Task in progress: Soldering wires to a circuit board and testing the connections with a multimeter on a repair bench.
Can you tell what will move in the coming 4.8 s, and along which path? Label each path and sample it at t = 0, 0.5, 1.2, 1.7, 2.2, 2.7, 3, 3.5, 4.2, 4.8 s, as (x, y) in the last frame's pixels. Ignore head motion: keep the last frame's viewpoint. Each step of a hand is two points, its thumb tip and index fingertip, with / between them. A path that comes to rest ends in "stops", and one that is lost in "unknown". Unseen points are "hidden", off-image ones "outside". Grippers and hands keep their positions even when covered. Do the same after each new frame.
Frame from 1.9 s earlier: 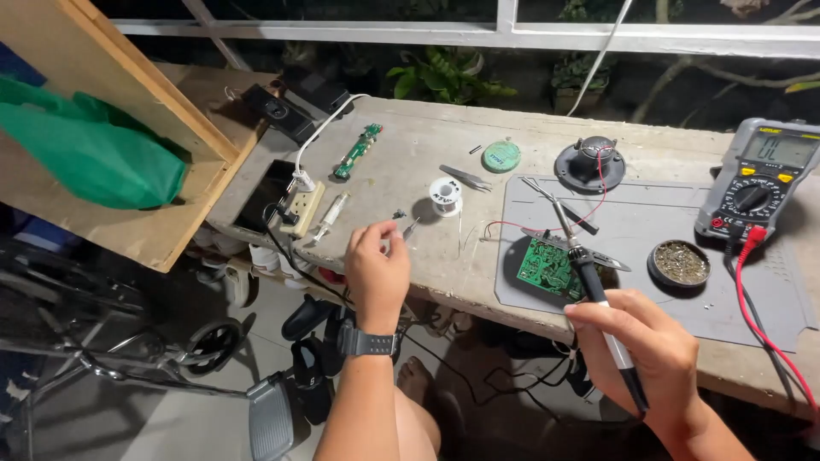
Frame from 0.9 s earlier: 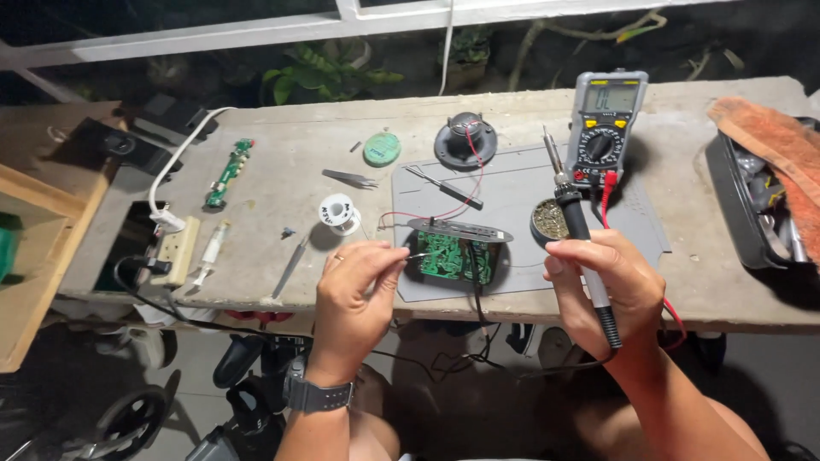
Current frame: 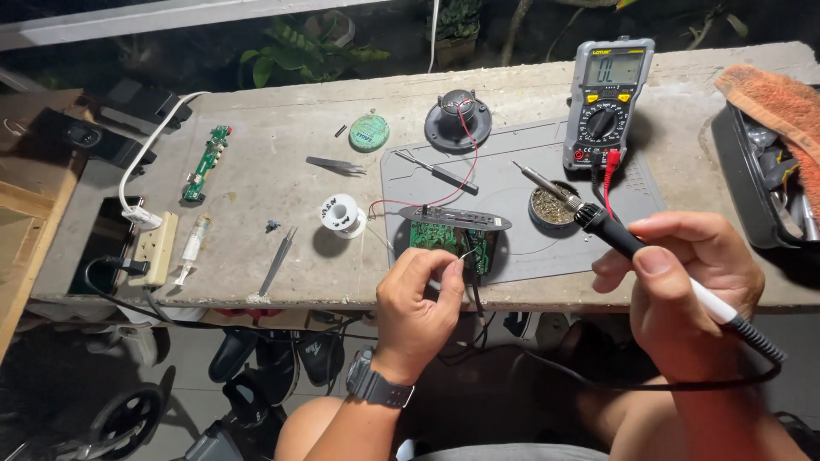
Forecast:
soldering iron with white and black handle: (641, 254) (606, 316) (576, 317) (574, 317) (572, 317) (597, 269) (530, 221) (507, 199) (602, 259) (584, 245)
green circuit board with oval black panel and cable: (454, 238) (454, 238) (454, 238) (454, 238) (454, 238) (472, 239) (477, 238) (457, 238) (456, 220) (453, 221)
left hand: (455, 262)/(456, 267) (447, 257)/(448, 262) (444, 254)/(446, 263) (444, 255)/(448, 258) (451, 255)/(451, 255) (451, 235)/(453, 237) (460, 222)/(458, 230) (438, 223)/(440, 222) (430, 212)/(434, 212) (428, 212)/(431, 215)
right hand: (647, 252)/(642, 230) (615, 312)/(605, 297) (575, 310)/(569, 295) (575, 314)/(568, 298) (570, 314)/(563, 297) (588, 291)/(574, 256) (512, 235)/(508, 211) (490, 207)/(484, 188) (577, 260)/(583, 231) (562, 248)/(557, 225)

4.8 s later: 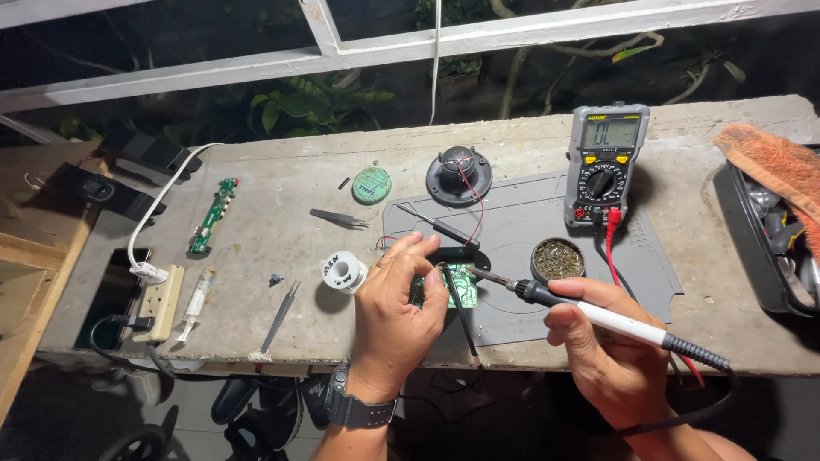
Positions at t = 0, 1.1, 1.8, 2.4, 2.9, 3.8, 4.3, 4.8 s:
soldering iron with white and black handle: (584, 311) (571, 316) (570, 314) (567, 317) (565, 318) (565, 318) (601, 327) (623, 338)
green circuit board with oval black panel and cable: (454, 277) (456, 278) (456, 278) (456, 278) (456, 279) (456, 278) (457, 289) (452, 296)
left hand: (427, 274)/(431, 278) (427, 275)/(432, 280) (428, 276)/(431, 281) (428, 275)/(431, 280) (427, 277)/(431, 282) (426, 277)/(432, 282) (427, 282)/(429, 286) (424, 288)/(425, 297)
right hand: (562, 314)/(557, 287) (547, 319)/(546, 293) (546, 317)/(544, 292) (542, 318)/(542, 294) (543, 320)/(541, 296) (540, 321)/(540, 295) (580, 325)/(574, 303) (600, 324)/(585, 310)

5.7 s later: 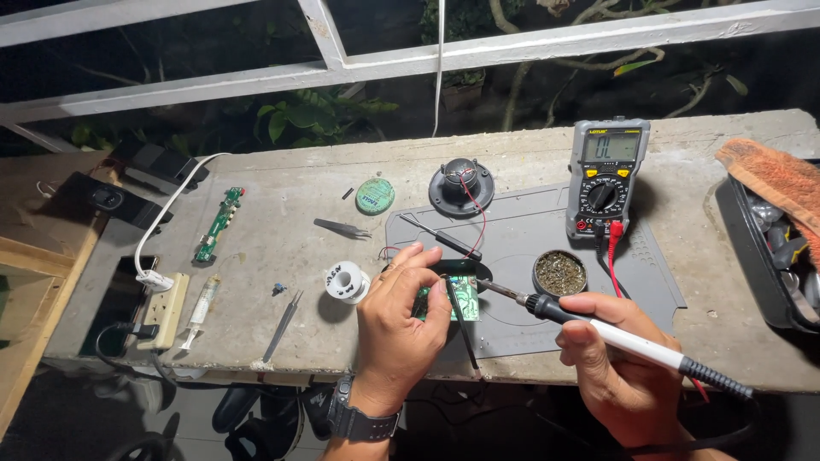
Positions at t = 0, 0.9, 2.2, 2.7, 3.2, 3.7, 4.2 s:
soldering iron with white and black handle: (596, 329) (581, 330) (575, 337) (575, 338) (572, 336) (589, 337) (583, 341)
right hand: (576, 328)/(571, 304) (558, 330)/(554, 308) (548, 333)/(549, 312) (544, 335)/(546, 315) (543, 335)/(547, 313) (557, 334)/(558, 312) (551, 337)/(553, 314)

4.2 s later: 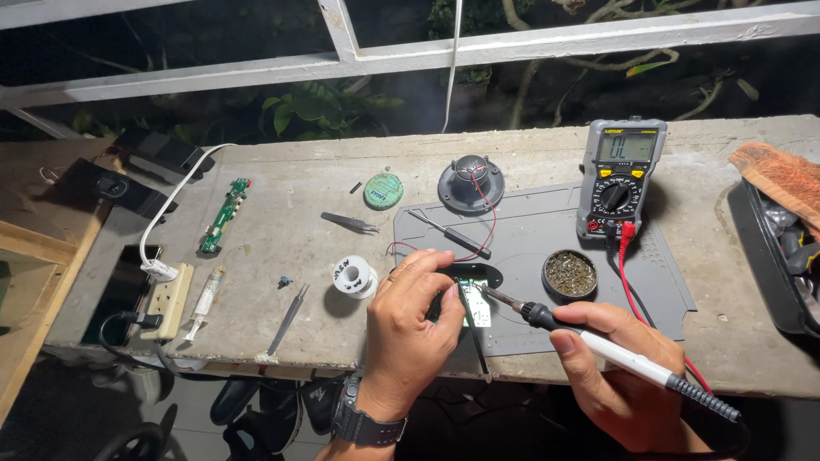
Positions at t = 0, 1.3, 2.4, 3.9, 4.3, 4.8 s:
soldering iron with white and black handle: (592, 341) (598, 336) (642, 363) (511, 300) (497, 283) (501, 297)
green circuit board with oval black panel and cable: (469, 296) (464, 292) (463, 308) (438, 321) (446, 318) (431, 305)
left hand: (446, 288)/(452, 293) (439, 281)/(442, 282) (433, 298)/(437, 306) (397, 332)/(390, 301) (412, 311)/(426, 296) (396, 307)/(397, 305)
right hand: (561, 336)/(562, 314) (571, 336)/(568, 311) (630, 353)/(615, 329) (488, 306)/(479, 294) (472, 294)/(467, 283) (464, 300)/(465, 291)

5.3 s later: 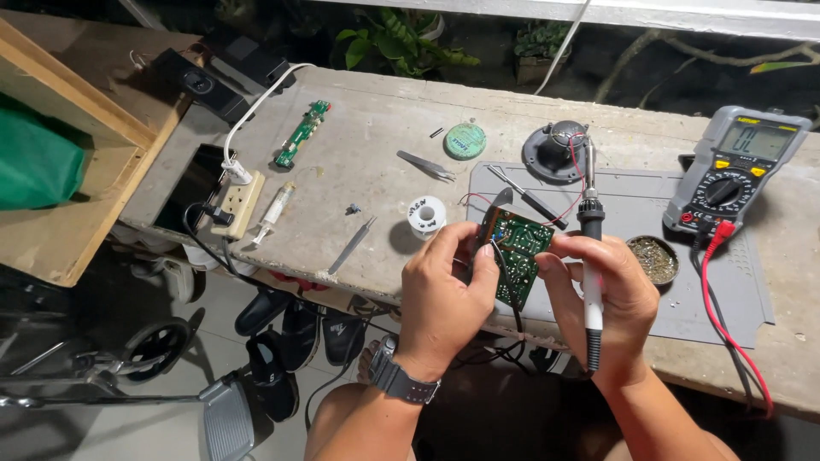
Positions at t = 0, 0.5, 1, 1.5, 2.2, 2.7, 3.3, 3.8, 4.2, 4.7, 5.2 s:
green circuit board with oval black panel and cable: (512, 254) (506, 259) (503, 267) (505, 266) (508, 264) (507, 263) (505, 264) (503, 264) (508, 264) (516, 260) (522, 262)
left hand: (484, 247)/(481, 232) (485, 239)/(479, 251) (484, 246)/(466, 250) (484, 245)/(469, 252) (486, 243)/(472, 256) (485, 241)/(473, 256) (483, 242)/(473, 257) (483, 239)/(470, 255) (485, 240)/(474, 258) (493, 261)/(485, 255) (505, 268)/(493, 262)
right hand: (546, 252)/(559, 240) (541, 254)/(559, 243) (532, 263)/(547, 254) (533, 263)/(548, 254) (536, 261)/(551, 253) (537, 260)/(551, 252) (537, 261)/(551, 252) (534, 263)/(547, 255) (539, 260)/(551, 253) (548, 254)/(563, 245) (558, 250)/(569, 243)

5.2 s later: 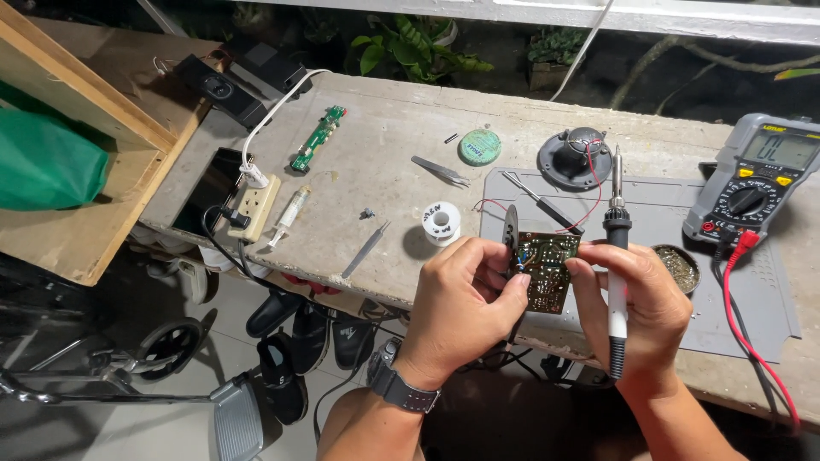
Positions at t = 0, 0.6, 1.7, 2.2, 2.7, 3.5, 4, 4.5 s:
soldering iron with white and black handle: (618, 260) (631, 275) (560, 268) (365, 228) (346, 210) (361, 214) stops
green circuit board with oval black panel and cable: (539, 270) (553, 270) (547, 290) (547, 290) (547, 290) (563, 287) (563, 281) (571, 281)
left hand: (520, 276)/(509, 270) (510, 256)/(518, 250) (549, 318)/(551, 321) (359, 262)/(367, 271) (333, 231)/(332, 221) (420, 248)/(420, 236) (553, 305)/(537, 315) (560, 312)/(546, 332)
right hand: (574, 259)/(586, 251) (583, 269)/(593, 266) (545, 308)/(529, 253) (490, 294)/(479, 261) (453, 347)/(423, 329) (588, 282)/(583, 265) (596, 274)/(597, 280) (616, 285)/(612, 289)

